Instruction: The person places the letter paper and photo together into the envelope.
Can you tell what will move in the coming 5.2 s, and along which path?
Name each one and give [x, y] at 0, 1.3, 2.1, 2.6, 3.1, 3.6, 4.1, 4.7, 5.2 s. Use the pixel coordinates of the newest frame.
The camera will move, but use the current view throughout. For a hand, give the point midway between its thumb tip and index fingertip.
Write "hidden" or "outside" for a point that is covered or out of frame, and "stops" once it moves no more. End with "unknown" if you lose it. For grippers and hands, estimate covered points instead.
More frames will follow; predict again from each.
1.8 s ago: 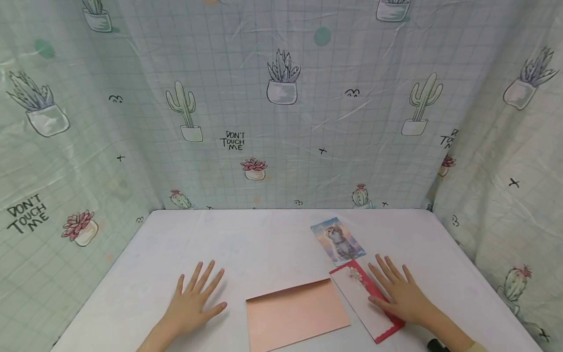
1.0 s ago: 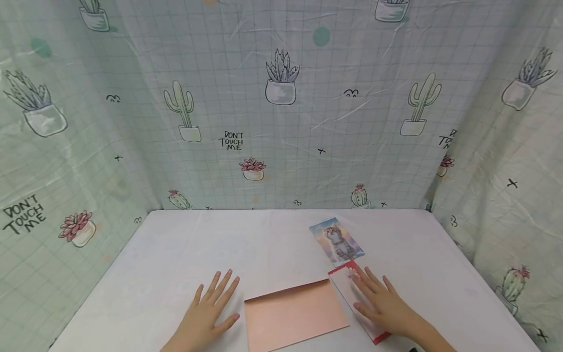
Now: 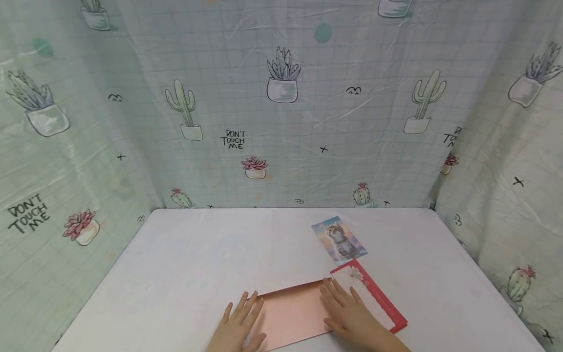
left hand: [263, 318] [270, 332] [268, 338] [267, 336] [266, 332] [265, 329] [264, 330] [260, 333] [261, 335]
right hand: [320, 307] [311, 314] [308, 302] [306, 297] stops

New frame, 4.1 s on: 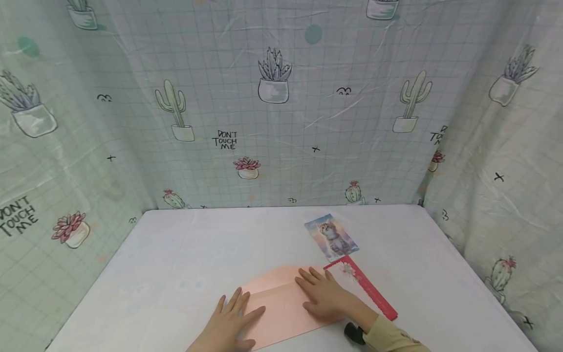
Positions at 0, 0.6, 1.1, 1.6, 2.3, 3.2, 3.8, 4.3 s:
right hand: [297, 292] [298, 293] [298, 292] [299, 290] [323, 261] [332, 227] [327, 222] [323, 224]

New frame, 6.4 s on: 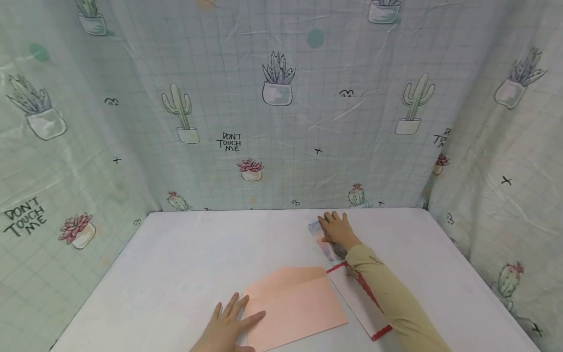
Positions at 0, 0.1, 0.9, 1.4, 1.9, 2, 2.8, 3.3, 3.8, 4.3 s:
cat photo: [333, 242] [332, 241] [335, 239] [336, 228] [330, 220] [331, 222] [329, 240] [328, 259] [331, 259] [324, 259]
right hand: [318, 229] [319, 230] [325, 224] [330, 207] [347, 205] [350, 208] [355, 232] [353, 249] [355, 247] [344, 241]

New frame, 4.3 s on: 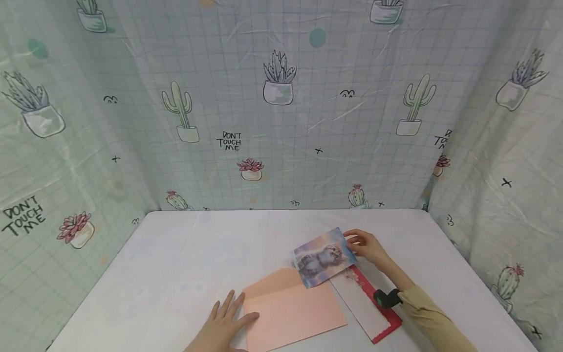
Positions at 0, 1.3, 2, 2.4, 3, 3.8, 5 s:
cat photo: [324, 258] [301, 268] [290, 274] [289, 277] [289, 276] [290, 283] [290, 288]
right hand: [344, 241] [316, 247] [307, 252] [308, 258] [304, 251] [307, 263] [307, 277]

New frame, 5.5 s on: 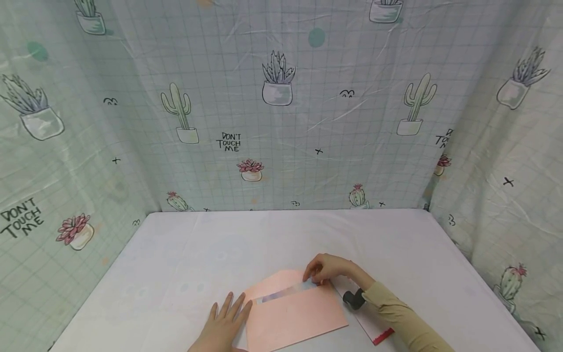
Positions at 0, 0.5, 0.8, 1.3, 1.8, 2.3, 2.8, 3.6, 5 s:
cat photo: [289, 291] [290, 291] [289, 292] [286, 293] [276, 296] [275, 296] [276, 296] [279, 295] [292, 291]
right hand: [308, 283] [309, 281] [306, 282] [292, 291] [280, 299] [278, 302] [279, 303] [281, 306] [323, 289]

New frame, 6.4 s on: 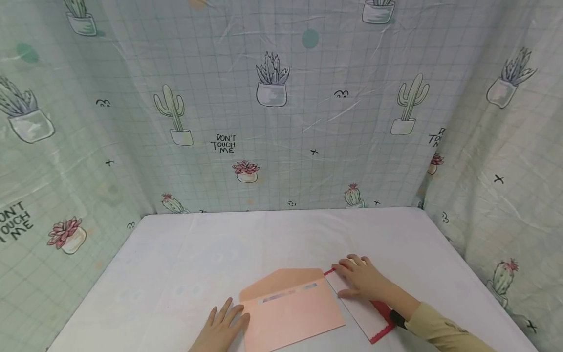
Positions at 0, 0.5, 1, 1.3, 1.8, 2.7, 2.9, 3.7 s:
red and white letter paper: [361, 300] [360, 302] [360, 302] [361, 302] [362, 300] [360, 263] [355, 252] [340, 237]
right hand: [334, 282] [334, 285] [334, 285] [334, 284] [337, 277] [352, 235] [359, 229] [371, 231]

